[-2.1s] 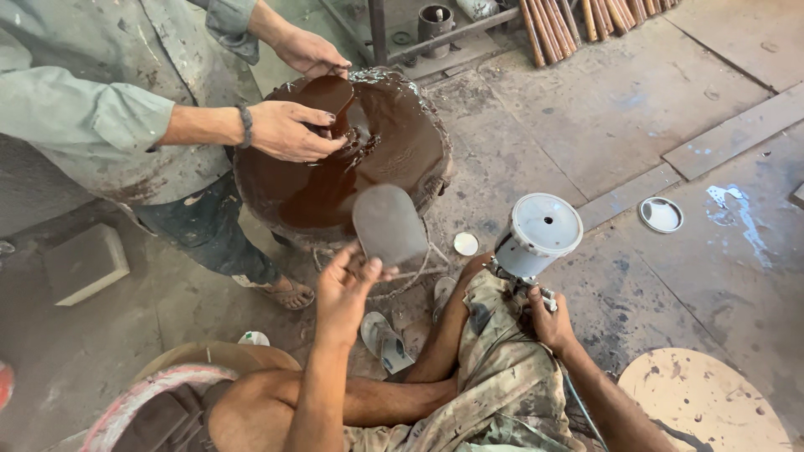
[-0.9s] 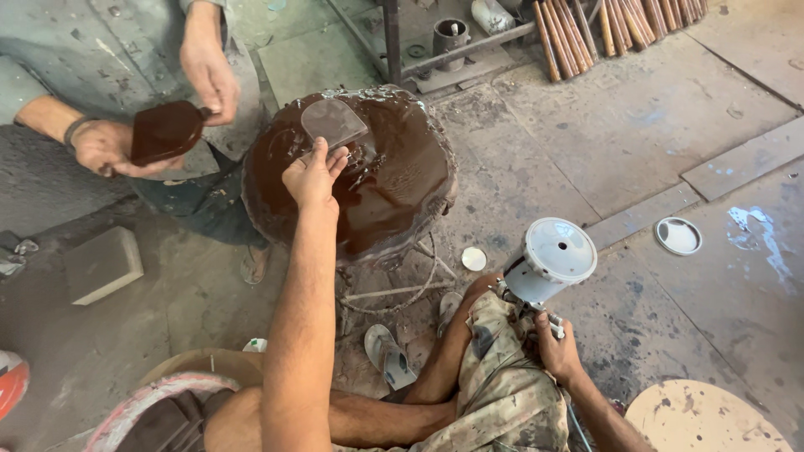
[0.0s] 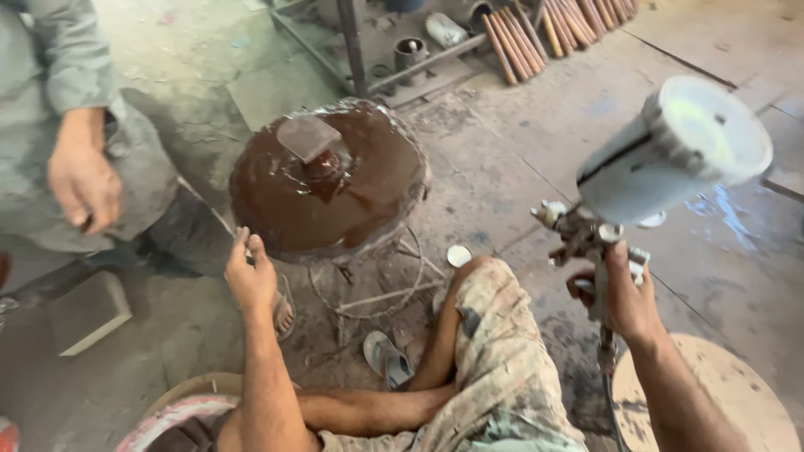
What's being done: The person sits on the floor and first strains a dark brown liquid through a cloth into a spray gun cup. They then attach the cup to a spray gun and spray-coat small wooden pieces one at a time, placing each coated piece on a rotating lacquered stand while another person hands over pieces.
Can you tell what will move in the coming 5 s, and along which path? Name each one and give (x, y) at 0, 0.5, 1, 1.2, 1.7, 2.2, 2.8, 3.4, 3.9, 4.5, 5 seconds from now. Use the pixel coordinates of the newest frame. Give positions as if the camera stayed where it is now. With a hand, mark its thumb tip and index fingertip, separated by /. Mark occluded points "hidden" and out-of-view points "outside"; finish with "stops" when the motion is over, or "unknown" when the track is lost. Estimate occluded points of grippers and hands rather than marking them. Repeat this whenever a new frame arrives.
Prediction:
spray gun with white cup: (634, 182) (639, 169) (646, 182) (635, 185) (650, 194) (659, 189) (616, 149) (573, 95) (542, 85) (538, 225) (528, 245)
round brown lacquered turntable: (329, 180) (324, 189) (325, 190) (321, 193) (322, 196) (325, 195) (325, 188) (324, 187) (333, 184) stops
left hand: (256, 236)/(245, 228) (281, 261)/(264, 248) (375, 280)/(340, 261) (373, 283)/(336, 261) (460, 277)/(419, 244) (328, 287)/(308, 262) (374, 296)/(336, 266) (392, 297)/(355, 264) (390, 296)/(354, 264) (241, 341)/(225, 345) outside
right hand: (624, 238)/(579, 243) (623, 229)/(573, 247) (636, 238)/(580, 238) (638, 253)/(575, 260) (650, 261)/(594, 261) (662, 248)/(599, 261) (618, 207)/(567, 221) (587, 142)/(556, 167) (557, 128)/(523, 145) (518, 277)/(516, 277) (515, 288)/(514, 280)

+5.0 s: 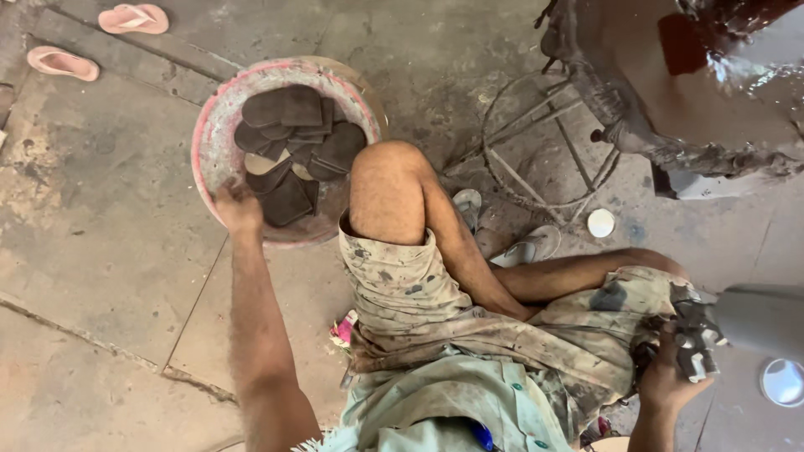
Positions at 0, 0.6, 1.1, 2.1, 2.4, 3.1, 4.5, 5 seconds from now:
spray gun with white cup: (741, 324) (738, 320) (745, 325) (729, 317) (724, 312) (659, 317) (697, 291) (694, 290)
arch-shaped wooden piece: hidden (264, 102) (272, 97) (328, 94) (320, 92) (569, 253) (542, 280) (534, 284)
arch-shaped wooden piece: hidden hidden hidden (312, 93) (302, 85) (555, 263) (525, 277) (515, 282)
left hand: (243, 177)/(230, 166) (254, 100)/(247, 107) (247, 69)/(235, 64) (348, 96)/(317, 98) (318, 83)/(298, 88) (546, 266)/(550, 252) (525, 279)/(530, 255) (512, 283)/(507, 271)
right hand: (665, 329)/(673, 323) (665, 328)/(672, 328) (669, 327)/(672, 328) (643, 327)/(640, 329) (644, 327)/(642, 322) (609, 354)/(602, 358) (633, 312)/(627, 316) (628, 313)/(623, 315)

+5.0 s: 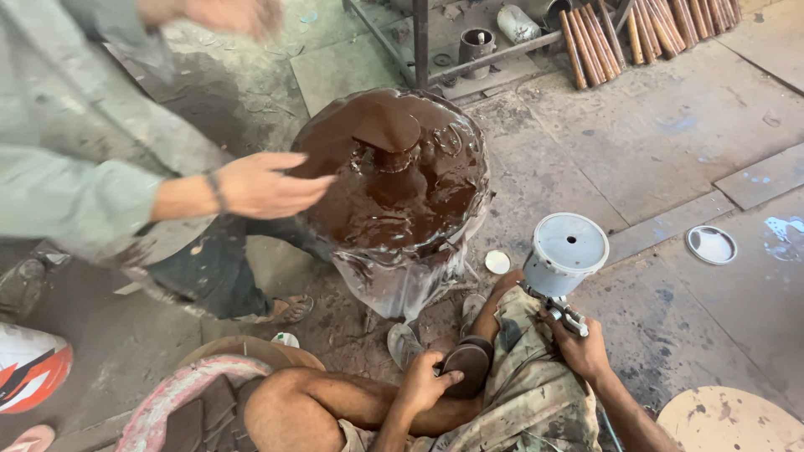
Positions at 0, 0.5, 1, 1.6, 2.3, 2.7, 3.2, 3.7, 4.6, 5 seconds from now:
spray gun with white cup: (559, 265) (563, 273) (561, 281) (564, 289) (569, 288) (681, 276) (759, 274) outside (769, 215) (767, 213)
round brown lacquered turntable: (389, 173) (389, 173) (389, 173) (389, 173) (389, 173) (389, 173) (356, 186) (361, 185) (351, 175) (345, 173)
arch-shaped wooden piece: (472, 362) (451, 326) (415, 256) (394, 225) (352, 131) stops
arch-shaped wooden piece: (464, 372) (441, 346) (408, 294) (387, 262) (311, 189) (266, 239) (289, 275) (375, 320) (454, 321) (382, 313)
left hand: (462, 375)/(452, 369) (435, 357)/(435, 347) (401, 309)/(395, 284) (377, 276)/(371, 254) (287, 179)/(295, 180) (235, 217)/(260, 222) (258, 252)/(285, 258) (348, 302)/(344, 279) (439, 306)/(429, 275) (371, 304)/(363, 306)
right hand: (546, 316)/(549, 319) (546, 323)/(549, 325) (540, 332)/(541, 329) (540, 343)/(539, 345) (546, 343)/(546, 351) (629, 338)/(609, 325) (758, 368)/(654, 330) (790, 350)/(698, 321) (751, 312)/(659, 295) (752, 306)/(648, 289)

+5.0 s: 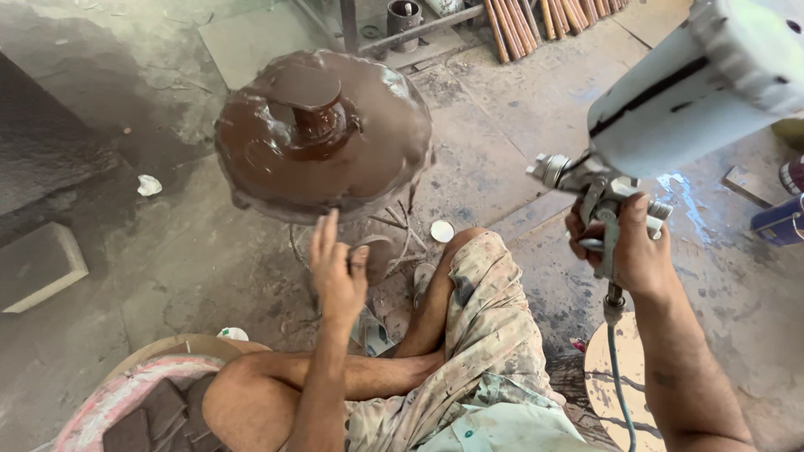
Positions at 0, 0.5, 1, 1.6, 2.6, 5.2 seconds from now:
spray gun with white cup: (653, 136) (644, 127) (606, 118) (549, 69) (497, 263) hidden
arch-shaped wooden piece: (372, 259) (360, 267) (391, 259) (395, 256) (393, 286) (400, 275)
left hand: (364, 249)/(351, 257) (383, 261)/(365, 262) (413, 249)/(396, 245) (414, 247)/(399, 242) (402, 282)/(381, 259) (417, 282)/(390, 253)
right hand: (647, 197)/(581, 205) (638, 191)/(581, 193) (622, 182)/(552, 193) (562, 122)/(518, 156) (524, 294)/(523, 307) unknown

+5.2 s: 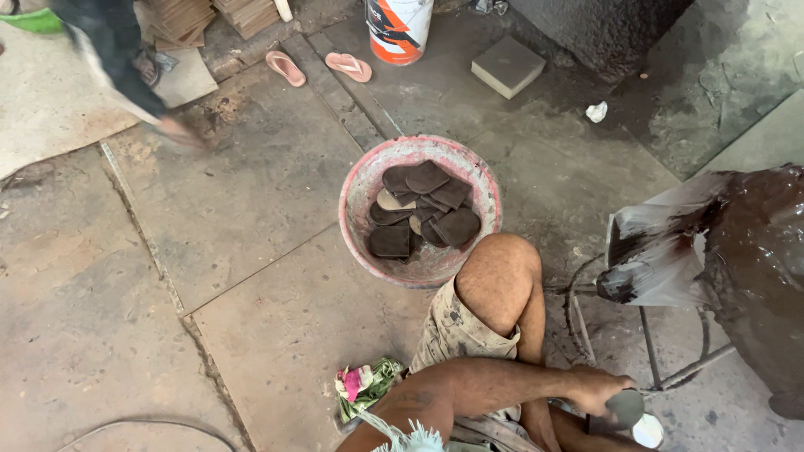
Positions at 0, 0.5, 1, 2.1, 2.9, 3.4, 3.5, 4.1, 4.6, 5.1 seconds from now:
round brown lacquered turntable: (760, 282) (760, 282) (760, 282) (760, 282) (760, 282) (760, 282) (760, 282) (778, 291) (802, 300) outside
arch-shaped wooden piece: (624, 407) (650, 419) (675, 411) outside outside outside stops
left hand: (618, 430)/(644, 389) (632, 432)/(649, 395) (642, 418)/(657, 410) (706, 412)/(716, 399) outside outside (748, 383)/(765, 341) (733, 445)/(751, 380) outside outside/(755, 368)

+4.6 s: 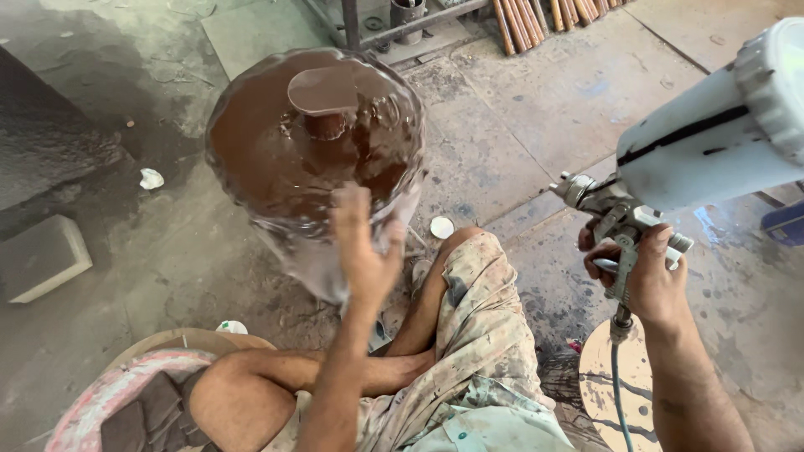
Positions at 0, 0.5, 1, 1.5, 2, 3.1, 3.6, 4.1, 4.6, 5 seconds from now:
spray gun with white cup: (672, 166) (661, 155) (651, 148) (641, 118) (586, 115) (533, 75) (516, 199) (532, 212) (524, 205) (527, 203)
arch-shaped wooden piece: (108, 435) (108, 435) (108, 435) (108, 435) (108, 435) (108, 435) (108, 435) (108, 423) (134, 398) (133, 387)
left hand: (400, 223)/(360, 188) (396, 244)/(335, 216) (426, 251)/(391, 203) (342, 248)/(295, 214) (388, 261)/(354, 219) (369, 260)/(339, 223) (144, 448)/outside (141, 414)/(68, 434) (166, 408)/(128, 370) (170, 393)/(108, 380)
right hand: (668, 230)/(601, 229) (663, 214)/(588, 217) (645, 212)/(582, 216) (636, 180)/(581, 182) (614, 185)/(540, 189) (541, 122)/(504, 123) (524, 228)/(522, 229) (535, 229)/(535, 226) (529, 226)/(512, 224) (527, 236)/(518, 238)

